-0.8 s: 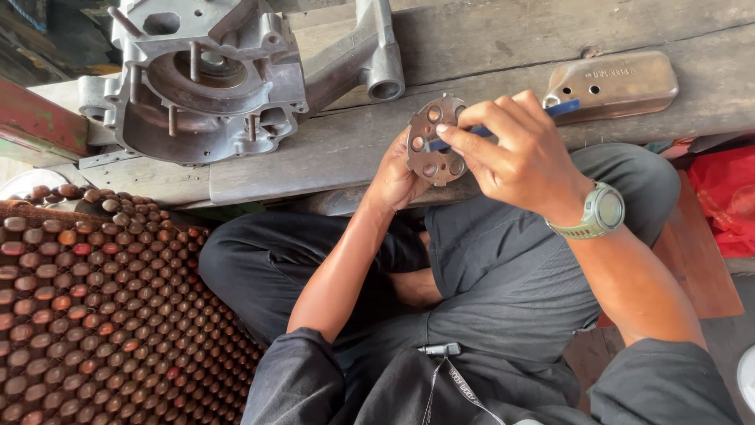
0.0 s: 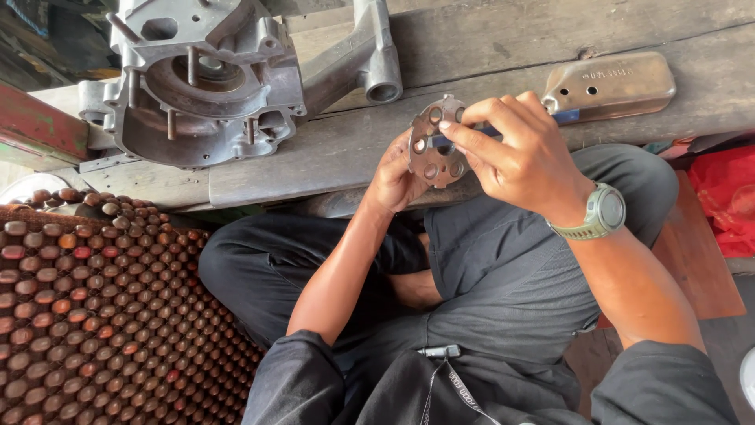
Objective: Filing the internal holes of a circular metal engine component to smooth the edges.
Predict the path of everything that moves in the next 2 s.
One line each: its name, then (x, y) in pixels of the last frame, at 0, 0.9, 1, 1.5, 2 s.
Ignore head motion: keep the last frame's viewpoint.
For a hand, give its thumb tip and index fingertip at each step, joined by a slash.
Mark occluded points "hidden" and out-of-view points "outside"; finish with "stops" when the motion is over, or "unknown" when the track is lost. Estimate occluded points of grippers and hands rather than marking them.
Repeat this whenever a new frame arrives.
blue hand file: (505, 128) (516, 114) (513, 118) (516, 115) (522, 114)
left hand: (418, 148)/(441, 127) (427, 149)/(448, 115) (432, 149)/(450, 112) (432, 155)/(450, 124) (432, 155)/(450, 121)
right hand: (462, 140)/(442, 127) (478, 120)/(456, 107) (472, 125)/(452, 112) (472, 120)/(453, 111) (481, 120)/(462, 103)

